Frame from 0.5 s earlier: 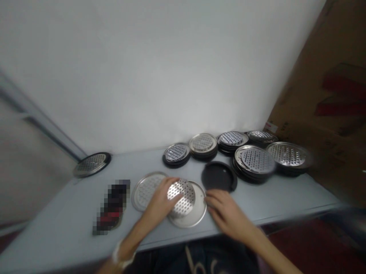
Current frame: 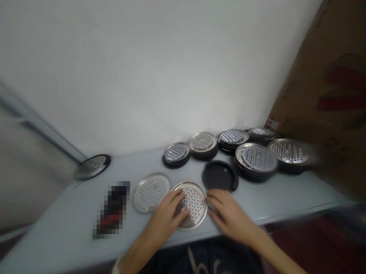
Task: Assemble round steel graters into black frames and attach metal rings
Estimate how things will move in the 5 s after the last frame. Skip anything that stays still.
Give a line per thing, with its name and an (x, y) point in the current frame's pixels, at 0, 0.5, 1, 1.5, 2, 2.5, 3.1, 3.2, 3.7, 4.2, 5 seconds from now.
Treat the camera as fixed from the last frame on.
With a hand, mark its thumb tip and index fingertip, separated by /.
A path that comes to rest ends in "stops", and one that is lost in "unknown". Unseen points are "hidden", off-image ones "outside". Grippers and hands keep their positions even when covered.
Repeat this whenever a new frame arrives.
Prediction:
rimmed steel grater lid: (152, 193) (152, 193) (152, 193) (151, 194) (150, 189) (146, 182) (180, 194) (185, 198) (186, 201) stops
left hand: (187, 209)/(188, 196) (188, 211)/(189, 193) (160, 212)/(159, 210) (154, 211)/(153, 213) (150, 206)/(154, 205) (133, 190)/(129, 190) (164, 198)/(164, 195) (168, 201)/(168, 195) (178, 222)/(175, 193) (178, 227)/(174, 197) (178, 226)/(174, 200)
right hand: (211, 211)/(203, 202) (210, 215)/(204, 202) (211, 214)/(203, 202) (210, 214)/(203, 202) (210, 214)/(202, 202) (209, 215)/(202, 203) (209, 216)/(204, 195) (208, 216)/(203, 195) (208, 216)/(201, 198) (209, 212)/(199, 198) (209, 210)/(197, 195)

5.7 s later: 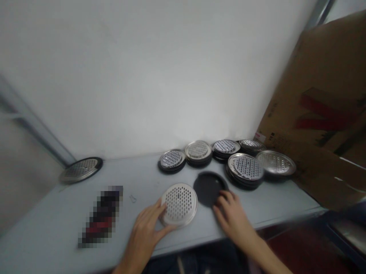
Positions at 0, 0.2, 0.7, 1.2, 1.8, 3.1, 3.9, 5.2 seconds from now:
round black frame: (210, 189) (210, 189) (195, 203) (192, 207) (190, 204) (193, 197) stops
small metal clip: (133, 199) (133, 199) (133, 199) (133, 199) (133, 199) (144, 203) hidden (188, 192)
small metal ring: (156, 183) (156, 183) (156, 183) (156, 183) (156, 183) (156, 183) (159, 182) (188, 191)
left hand: (173, 226)/(167, 206) (172, 223)/(166, 207) (171, 226)/(167, 203) (181, 236)/(176, 199) (177, 198)/(189, 207) (147, 202)/(144, 207) (162, 182)/(165, 179) (190, 190)/(187, 193)
right hand: (217, 206)/(217, 205) (215, 218)/(211, 219) (213, 221)/(204, 220) (199, 232)/(200, 193) (193, 195)/(196, 182) (199, 192)/(195, 190) (194, 197)/(189, 194) (195, 199)/(186, 193)

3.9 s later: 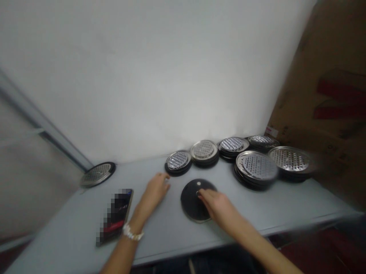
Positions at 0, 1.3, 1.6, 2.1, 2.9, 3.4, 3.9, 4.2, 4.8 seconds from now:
small metal ring: (166, 184) (194, 194) stops
left hand: (169, 184)/(172, 181) (194, 193)/(193, 196) (194, 191)/(194, 191) (198, 192)/(194, 188) (198, 190)/(196, 191) (196, 191)/(194, 191) (195, 196)/(196, 196) (197, 199)/(194, 201) (200, 201)/(198, 205)
right hand: (201, 199)/(196, 196) (202, 202)/(192, 195) (203, 199)/(193, 190) (203, 201)/(193, 193) (203, 198)/(195, 191) (198, 194)/(195, 202) (196, 193)/(195, 195) (197, 199)/(194, 204) (194, 197)/(196, 208)

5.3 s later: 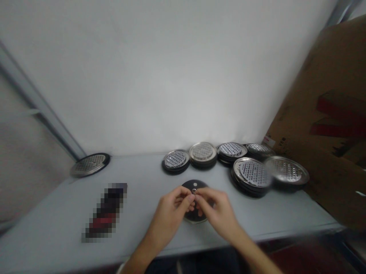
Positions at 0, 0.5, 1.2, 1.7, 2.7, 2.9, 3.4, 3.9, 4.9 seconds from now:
small metal clip: (193, 195) (194, 196) (193, 197) (192, 197) (191, 194) (194, 193) (192, 195) (191, 202) (193, 203)
small metal ring: (194, 192) (195, 192) (194, 194) (193, 193) (192, 191) (195, 192) (192, 192) (192, 202) (194, 202)
left hand: (195, 195)/(195, 201) (192, 204)/(198, 205) (187, 203)/(192, 206) (186, 202)/(191, 206) (187, 198)/(191, 198) (189, 202)/(194, 204) (195, 204)/(194, 206) (195, 205)/(192, 210) (197, 204)/(192, 210)
right hand: (194, 195)/(192, 201) (196, 196)/(192, 205) (198, 201)/(188, 192) (199, 204)/(188, 196) (199, 199)/(189, 196) (198, 196)/(192, 197) (191, 198)/(192, 198) (190, 204)/(191, 202) (191, 204)/(193, 204)

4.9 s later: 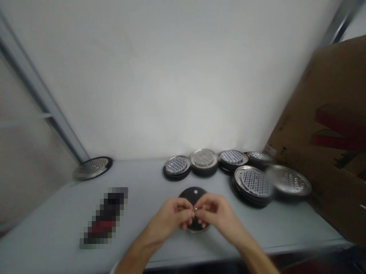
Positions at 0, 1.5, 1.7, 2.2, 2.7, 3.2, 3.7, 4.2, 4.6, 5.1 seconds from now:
small metal clip: (194, 211) (196, 205) (196, 205) (196, 207) (199, 203) (198, 205) (195, 204) stops
small metal ring: (196, 209) (196, 204) (197, 205) (196, 206) (198, 205) (196, 207) (191, 203) stops
left hand: (199, 212)/(193, 218) (189, 211)/(193, 216) (189, 210)/(192, 215) (189, 208)/(193, 214) (198, 210)/(195, 211) (196, 212)/(192, 212) (196, 208)/(194, 200) (195, 206)/(193, 201) (192, 201)/(196, 201) (190, 203)/(194, 203)
right hand: (193, 212)/(194, 211) (201, 209)/(190, 205) (202, 211)/(191, 209) (204, 214)/(196, 219) (202, 203)/(202, 217) (200, 203)/(198, 217) (199, 209)/(190, 211) (198, 206)/(191, 210) (196, 204)/(190, 210) (197, 203)/(193, 211)

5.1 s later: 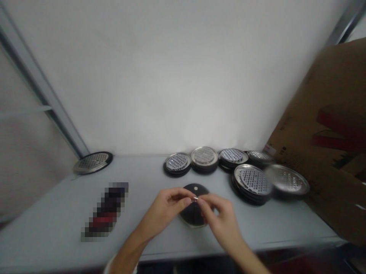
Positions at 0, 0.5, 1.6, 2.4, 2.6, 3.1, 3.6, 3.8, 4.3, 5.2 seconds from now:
small metal clip: (195, 199) (195, 200) (195, 199) (201, 218) (199, 220) (196, 223) (199, 216) (200, 214) (200, 212) hidden
small metal ring: (194, 199) (194, 200) (193, 198) (198, 218) (197, 220) (195, 223) (198, 216) (198, 214) (199, 212) hidden
left hand: (192, 199)/(195, 198) (195, 202)/(195, 196) (192, 198)/(192, 194) (191, 215)/(197, 218) (192, 220)/(197, 222) (192, 221)/(195, 226) (194, 214)/(199, 221) (194, 212)/(197, 219) (194, 212)/(198, 218) (200, 221)/(202, 206)
right hand: (198, 199)/(194, 207) (197, 200)/(192, 208) (197, 202)/(188, 200) (199, 218)/(198, 220) (198, 220)/(197, 224) (204, 225)/(195, 225) (206, 219)/(199, 220) (207, 217)/(200, 218) (207, 217)/(199, 218) (210, 215)/(202, 215)

